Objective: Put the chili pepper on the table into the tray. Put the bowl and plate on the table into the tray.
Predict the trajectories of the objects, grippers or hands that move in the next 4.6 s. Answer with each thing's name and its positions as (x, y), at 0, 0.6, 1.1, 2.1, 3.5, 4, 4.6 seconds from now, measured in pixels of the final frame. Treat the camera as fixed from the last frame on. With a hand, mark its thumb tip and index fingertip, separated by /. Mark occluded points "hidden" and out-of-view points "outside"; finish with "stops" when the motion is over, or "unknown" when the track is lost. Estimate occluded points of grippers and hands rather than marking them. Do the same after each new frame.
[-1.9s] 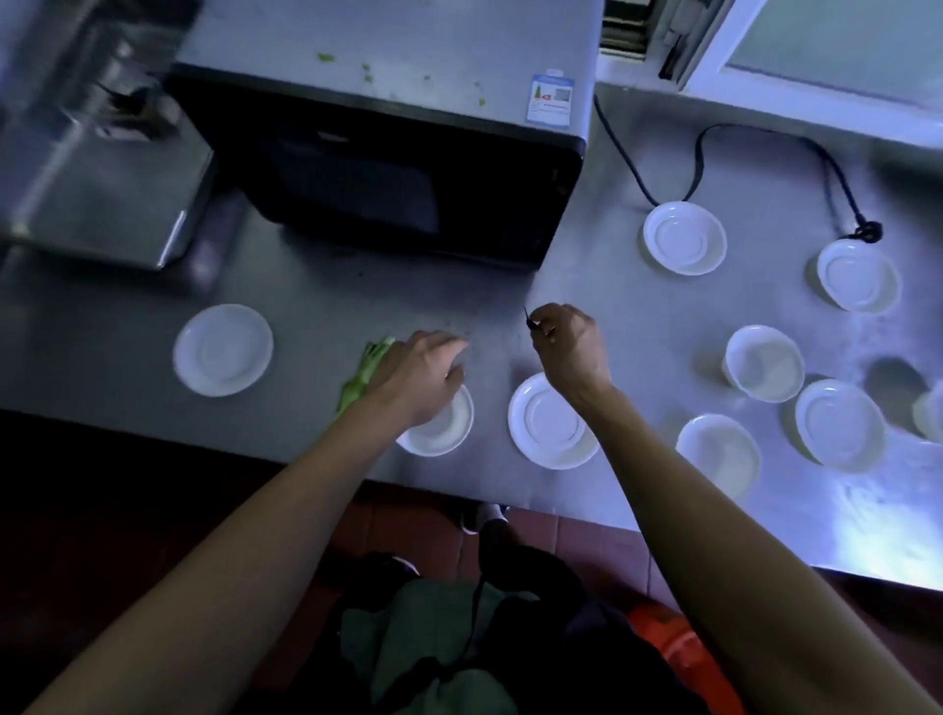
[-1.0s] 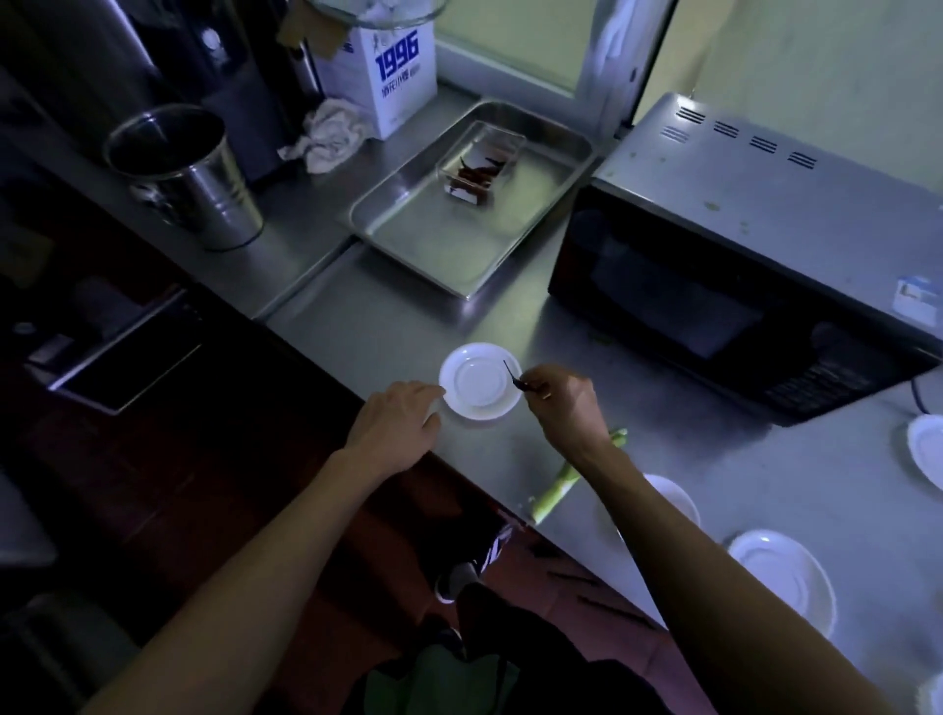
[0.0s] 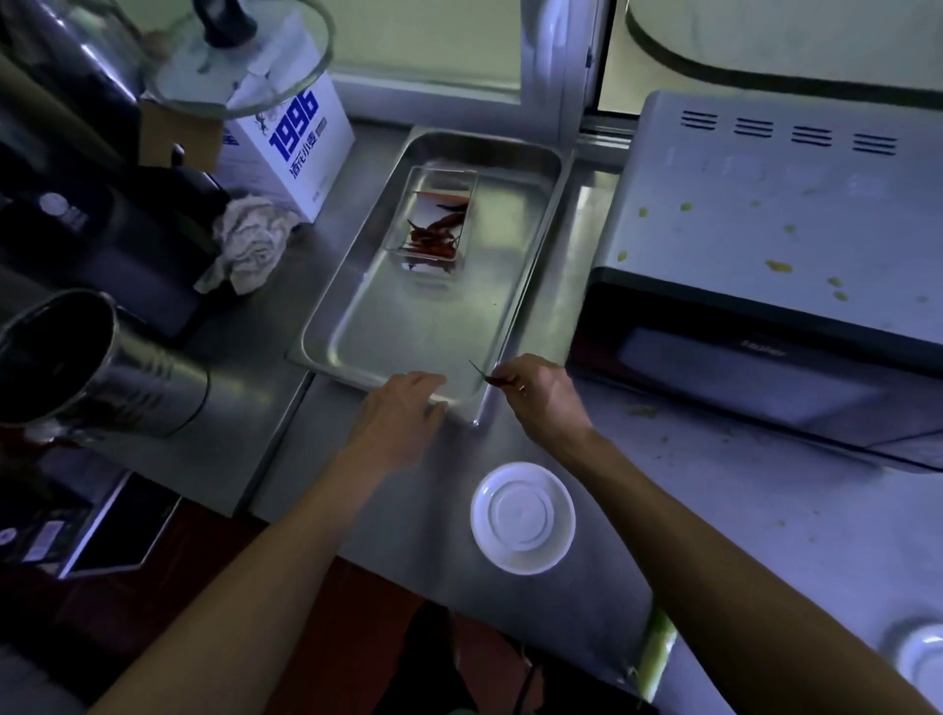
red chili pepper: (495, 380) (439, 250) (425, 213) hidden hidden hidden hidden
small white bowl: (795, 658) (795, 658) (795, 658) (795, 658) (795, 658) (795, 658) (885, 683)
left hand: (438, 409)/(438, 385) (387, 283)/(395, 263) (391, 227)/(400, 215) (454, 318)/(468, 302) outside outside/(871, 691) outside
right hand: (509, 383)/(492, 376) (451, 254)/(440, 249) (441, 214)/(431, 211) (491, 346)/(490, 333) outside outside outside

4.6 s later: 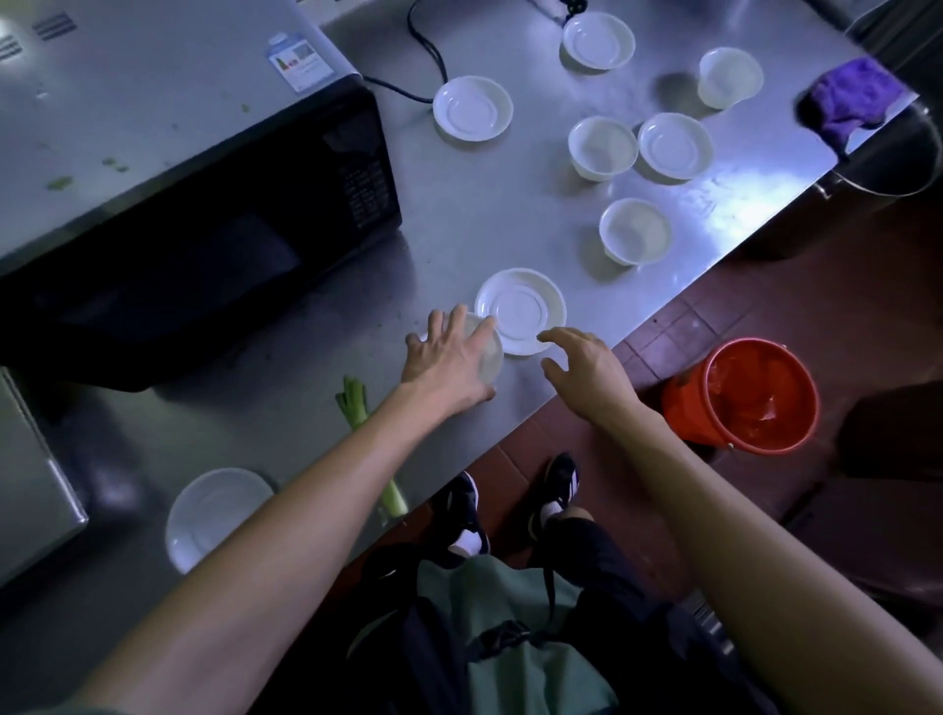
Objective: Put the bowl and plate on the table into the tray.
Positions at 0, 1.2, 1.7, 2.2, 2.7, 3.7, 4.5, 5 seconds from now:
small white bowl: (467, 351) (530, 262) (425, 369) (318, 618) outside outside outside outside
small white bowl: (635, 231) (601, 233) (492, 292) (394, 480) (250, 711) outside outside outside
left hand: (493, 389)/(490, 317) (576, 280)/(547, 217) (485, 377)/(423, 322) (392, 614)/(290, 589) outside outside outside outside
right hand: (550, 365)/(543, 337) (595, 266)/(580, 207) (496, 342)/(459, 273) (410, 547)/(344, 476) outside outside outside outside

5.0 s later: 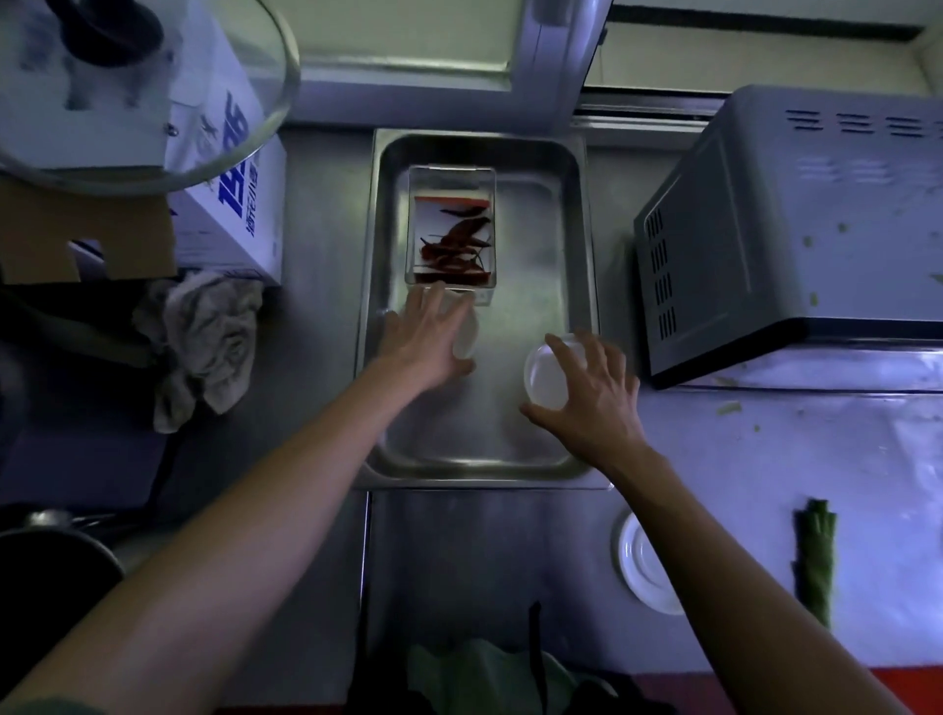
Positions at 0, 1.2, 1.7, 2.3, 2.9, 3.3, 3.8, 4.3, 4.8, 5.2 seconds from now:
small white bowl: (442, 326) (424, 327) stops
small white bowl: (561, 374) (488, 324) (419, 321) stops
left hand: (472, 366)/(467, 289) (415, 356)/(406, 305) (355, 364)/(357, 330) (363, 358)/(360, 321) (488, 430)/(487, 395) (699, 589)/(701, 545) outside outside outside outside
right hand: (522, 408)/(554, 337) (451, 362)/(472, 289) (394, 364)/(400, 290) (388, 356)/(405, 287) (551, 445)/(558, 400) (775, 643)/(790, 587) outside outside outside outside

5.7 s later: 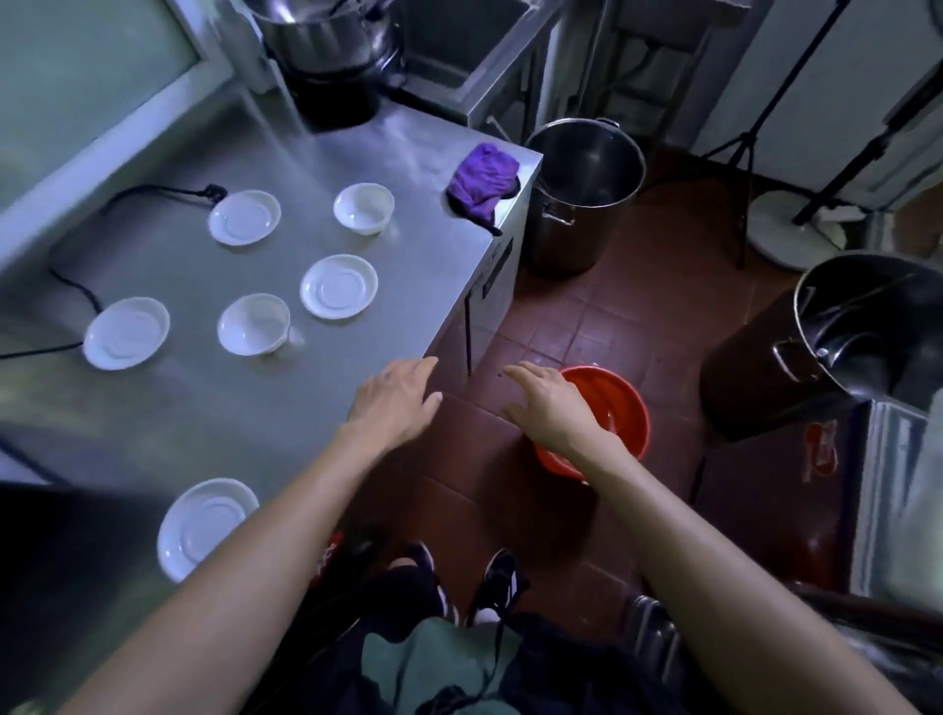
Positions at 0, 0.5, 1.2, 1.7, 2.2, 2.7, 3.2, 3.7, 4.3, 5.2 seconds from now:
small white bowl: (253, 324) (253, 324) (258, 317) (271, 270) (261, 293) (227, 448) outside outside outside outside
small white bowl: (364, 208) (364, 208) (364, 208) (360, 211) (317, 226) (256, 347) (220, 610) outside outside outside
left hand: (439, 391)/(431, 354) (341, 326)/(320, 292) (294, 311)/(252, 287) (304, 263)/(262, 240) (295, 279)/(243, 267) (266, 417)/(188, 424) outside outside outside outside
right hand: (506, 404)/(507, 365) (410, 314)/(404, 283) (344, 262)/(331, 241) (343, 229)/(327, 191) (307, 245)/(284, 215) (261, 387)/(209, 359) (252, 662)/(159, 662) outside outside outside

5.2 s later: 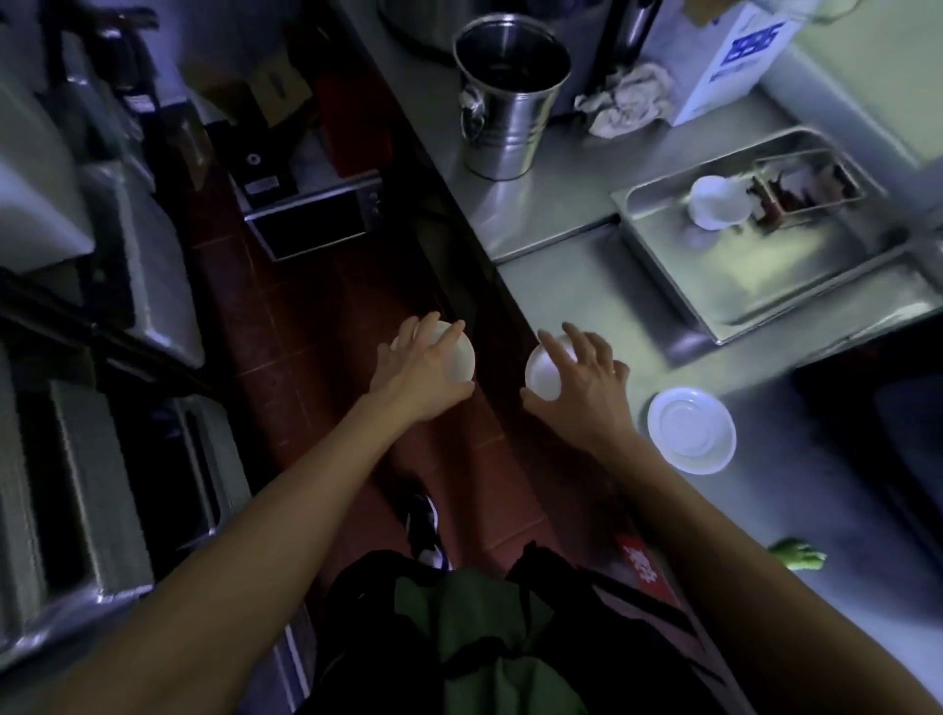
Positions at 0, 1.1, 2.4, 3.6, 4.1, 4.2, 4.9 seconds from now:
small white bowl: (439, 355) (604, 213) (730, 199) (718, 202) stops
small white bowl: (561, 370) (702, 263) (772, 245) (757, 190) (724, 197) stops
left hand: (474, 384)/(459, 318) (621, 239)/(643, 186) (737, 219)/(770, 187) (696, 165)/(706, 157) (676, 154)/(687, 148) (675, 155)/(681, 153) (733, 242)/(747, 239)
right hand: (524, 395)/(547, 333) (657, 267)/(704, 232) (737, 231)/(788, 228) (727, 173)/(772, 162) (692, 184)/(730, 172) (691, 184)/(730, 172) (733, 278)/(768, 288)

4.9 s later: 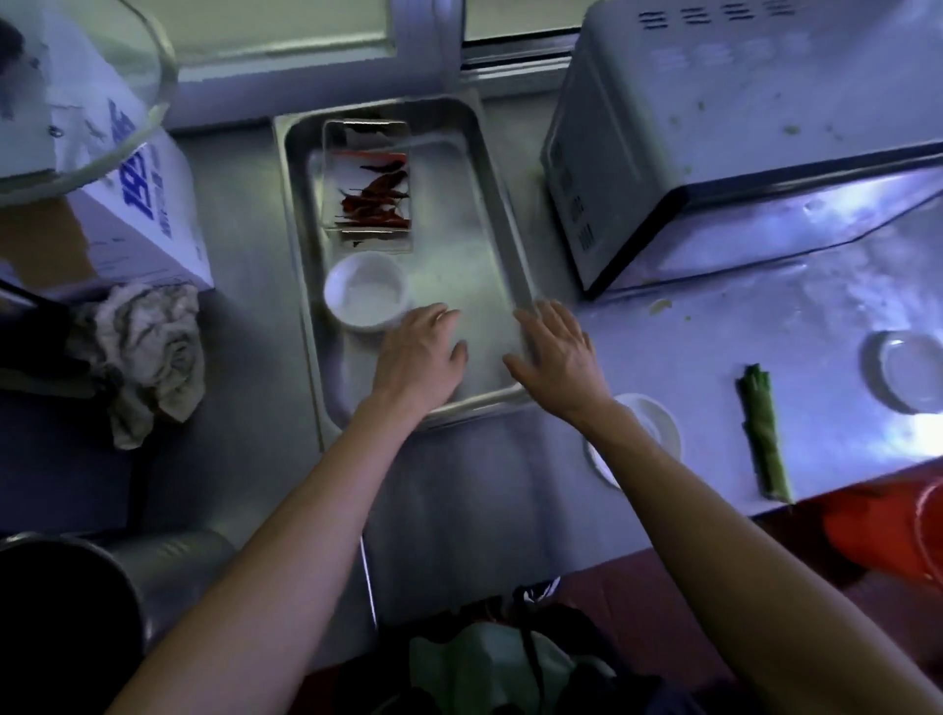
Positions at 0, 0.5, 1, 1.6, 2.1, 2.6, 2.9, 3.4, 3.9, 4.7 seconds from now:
small white plate: (635, 441) (635, 441) (635, 441) (669, 414) (756, 376) (854, 376) (857, 370) (833, 357) (767, 340) (499, 357)
small white plate: (911, 370) (911, 370) (911, 370) (911, 370) (911, 370) (911, 370) (912, 371) (895, 364) (849, 350) (617, 349)
left hand: (462, 341)/(456, 314) (639, 452)/(638, 410) (678, 502)/(674, 420) (700, 464)/(703, 383) (792, 425)/(789, 344) (891, 424)/(891, 347) (898, 417)/(894, 341) (878, 403)/(865, 323) (815, 387)/(800, 299) (556, 383)/(507, 304)
right hand: (508, 359)/(522, 316) (701, 474)/(718, 430) (722, 535)/(727, 490) (750, 453)/(752, 415) (818, 414)/(819, 381) (913, 397)/(924, 356) (897, 392)/(916, 336) (881, 393)/(887, 327) (823, 386)/(843, 308) (600, 409)/(596, 314)

